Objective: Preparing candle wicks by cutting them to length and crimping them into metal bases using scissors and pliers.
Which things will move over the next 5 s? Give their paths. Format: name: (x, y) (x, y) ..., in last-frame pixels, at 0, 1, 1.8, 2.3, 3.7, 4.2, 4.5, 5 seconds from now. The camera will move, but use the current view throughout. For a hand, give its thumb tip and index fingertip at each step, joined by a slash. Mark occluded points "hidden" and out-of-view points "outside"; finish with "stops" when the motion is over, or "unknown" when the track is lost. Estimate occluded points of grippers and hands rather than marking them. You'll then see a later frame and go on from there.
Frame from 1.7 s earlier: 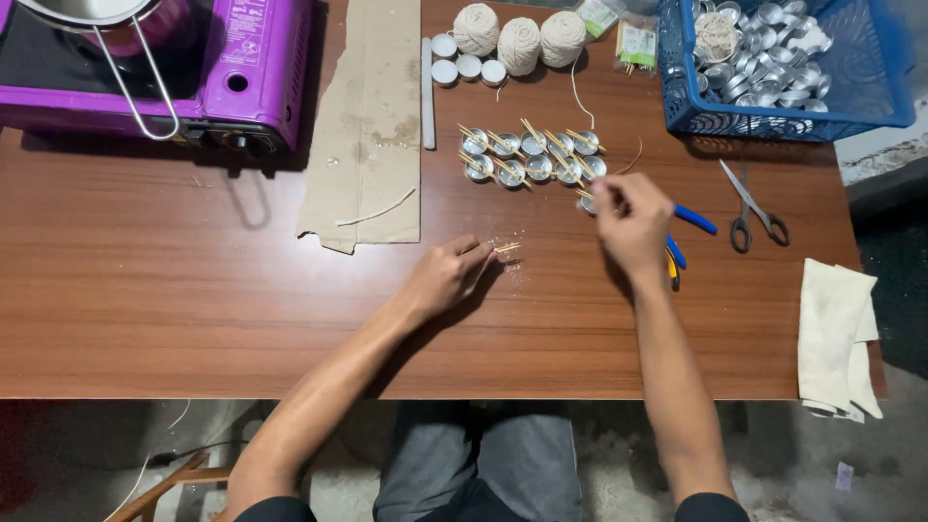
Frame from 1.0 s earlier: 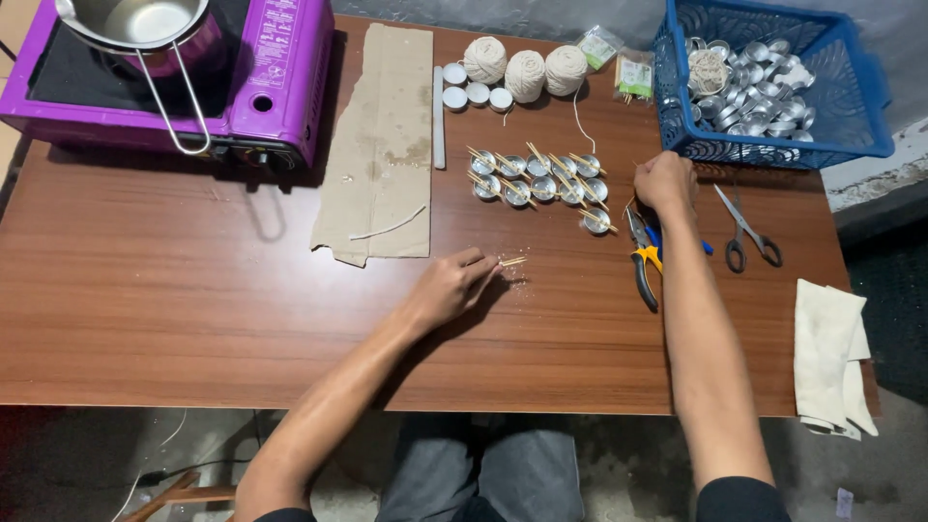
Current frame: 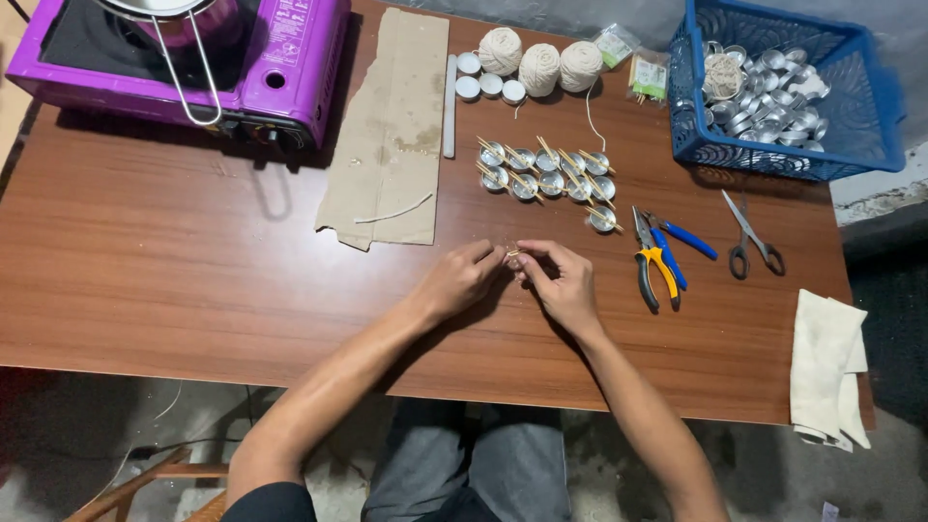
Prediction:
left hand: (501, 266)/(501, 263) (491, 271)/(503, 262) (492, 270)/(506, 260) (497, 269)/(506, 259) (514, 270)/(519, 277) stops
right hand: (522, 257)/(518, 245) (513, 267)/(508, 246) (519, 266)/(518, 244) (524, 268)/(519, 263) (519, 276)/(519, 261) (513, 281)/(512, 259) (514, 276)/(509, 259) (516, 278)/(514, 268)

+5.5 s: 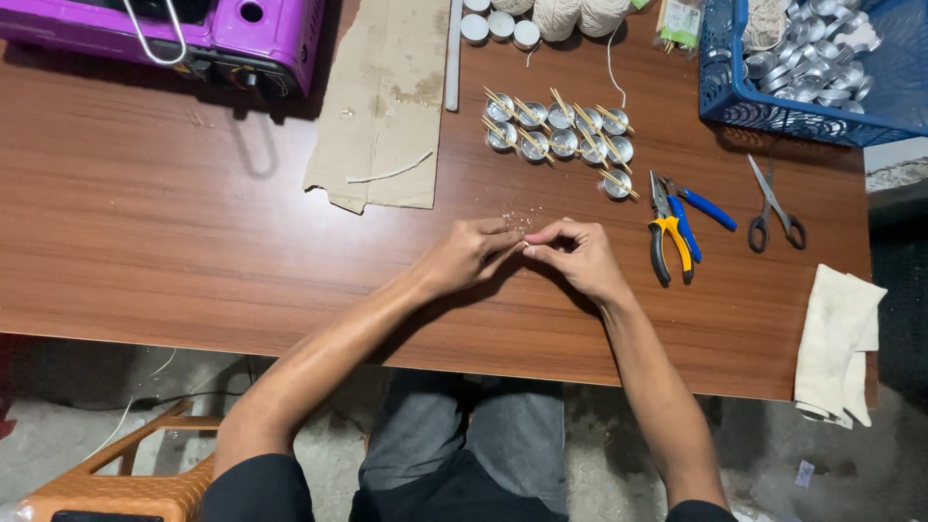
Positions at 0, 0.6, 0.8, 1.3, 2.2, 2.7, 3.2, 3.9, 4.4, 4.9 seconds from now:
right hand: (519, 254)/(521, 238) (522, 240)/(519, 232) (525, 239)/(523, 233) (535, 241)/(529, 240) (538, 239)/(534, 233) (536, 244)/(528, 237) (529, 239)/(528, 218) (531, 251)/(527, 236) stops

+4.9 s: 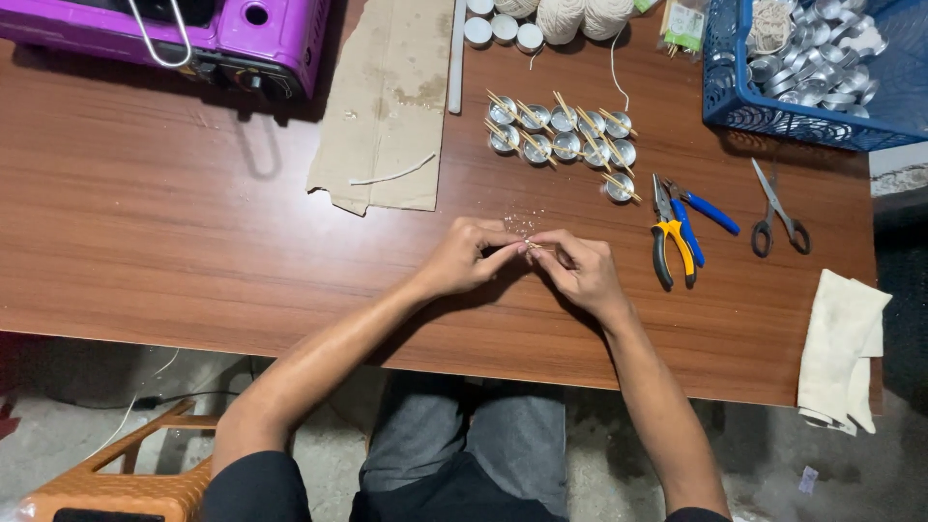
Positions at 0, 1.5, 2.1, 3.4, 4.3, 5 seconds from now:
pair of wooden toothpicks with wick: (529, 244) (531, 243) (536, 239) (535, 239) (527, 222) (531, 230)
thin copper wire: hidden hidden hidden (537, 266) (528, 245) hidden
right hand: (534, 253)/(530, 243) (534, 252)/(529, 244) (534, 243)/(531, 238) (543, 249)/(540, 248) (539, 233)/(534, 233) (534, 238)/(526, 228)

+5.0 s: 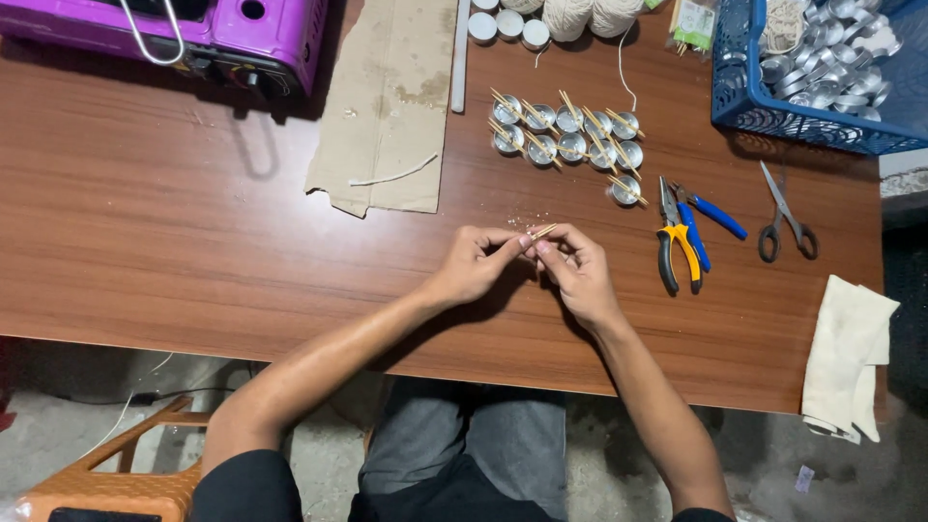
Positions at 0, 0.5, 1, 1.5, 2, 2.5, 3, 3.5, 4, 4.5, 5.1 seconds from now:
pair of wooden toothpicks with wick: (536, 233) (537, 238) (507, 203) stops
blue-handled wire cutters: (699, 218) (699, 218) (699, 218) (704, 220) (734, 219) (622, 237) (545, 248) (544, 245) (540, 245) stops
left hand: (533, 243)/(543, 248) (531, 243)/(542, 253) (499, 209)/(508, 217) (499, 210)/(506, 215) (500, 211)/(506, 220) (498, 209)/(505, 211) (502, 213)/(506, 214) stops
right hand: (539, 241)/(531, 231) (536, 244)/(529, 234) (681, 223)/(704, 229) (698, 246)/(716, 229) (742, 234)/(743, 224) (617, 249)/(620, 262) (529, 257)/(553, 266) (529, 253)/(554, 267) (528, 254)/(550, 264) stops

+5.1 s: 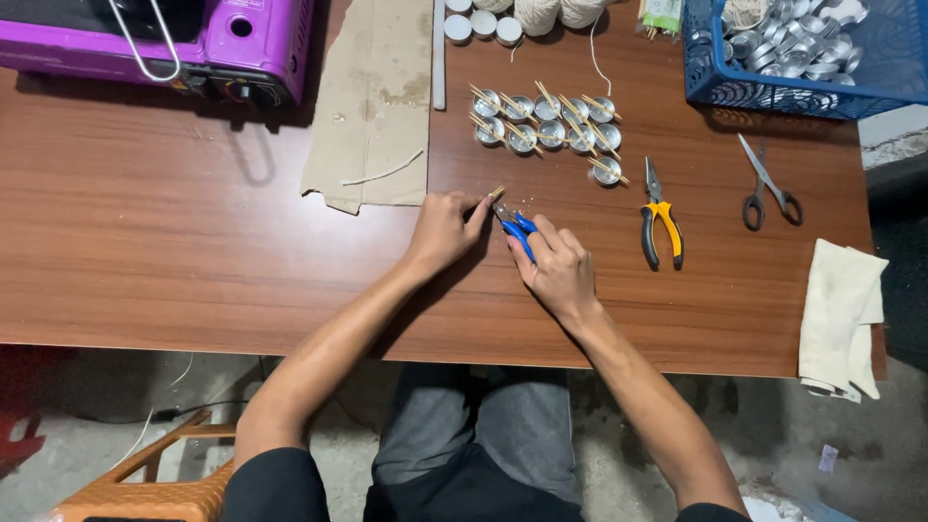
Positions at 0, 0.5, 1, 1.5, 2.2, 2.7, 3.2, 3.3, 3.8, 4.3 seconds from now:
thin copper wire: hidden (537, 229) (537, 229) (539, 231) (689, 151) (703, 159) stops
blue-handled wire cutters: (516, 226) (559, 216) (591, 205) stops
yellow and black needle-nose pliers: (658, 209) (658, 209) (658, 209) (658, 209) (658, 209) (657, 212) (677, 213) (644, 220) (531, 220) (528, 226)
left hand: (488, 203)/(490, 202) (482, 195)/(488, 193) (484, 197)/(494, 197) (489, 203)/(497, 205) (487, 202)/(496, 211) (486, 200)/(493, 212) (485, 197)/(494, 213) (483, 199)/(492, 216) (480, 194)/(488, 214) (493, 204)/(505, 216)
right hand: (510, 236)/(533, 251) (546, 225)/(568, 241) (586, 219)/(603, 223) (558, 228)/(567, 215) (701, 158)/(704, 153) (627, 235)/(666, 225) (688, 214)/(670, 242) (665, 223)/(642, 253) (530, 238)/(524, 244) (525, 246)/(527, 255)

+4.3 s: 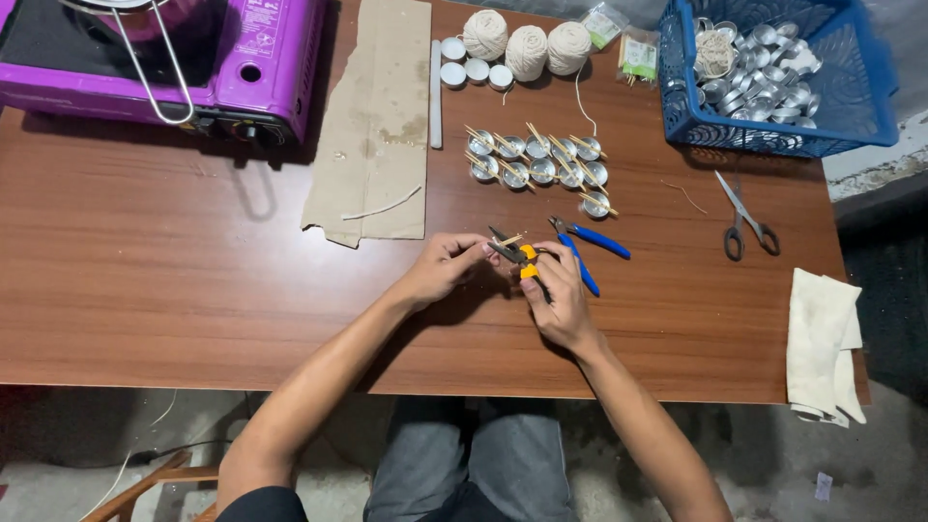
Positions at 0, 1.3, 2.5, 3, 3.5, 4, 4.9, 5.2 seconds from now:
pair of wooden toothpicks with wick: (505, 242) (495, 233) (505, 271) (501, 245) (505, 249) (501, 256) stops
yellow and black needle-nose pliers: (526, 260) (546, 255) (524, 259) (566, 232) (555, 256) (539, 261) stops
left hand: (492, 239)/(504, 250) (485, 235)/(494, 244) (505, 274)/(508, 283) (487, 245)/(489, 258) (485, 250)/(479, 263) (491, 265)/(489, 269) stops
right hand: (524, 279)/(525, 287) (532, 281)/(531, 269) (507, 276)/(533, 280) (554, 254)/(570, 243) (543, 268)/(572, 264) (530, 272)/(553, 268) (526, 274)/(542, 244) (528, 273)/(542, 242)

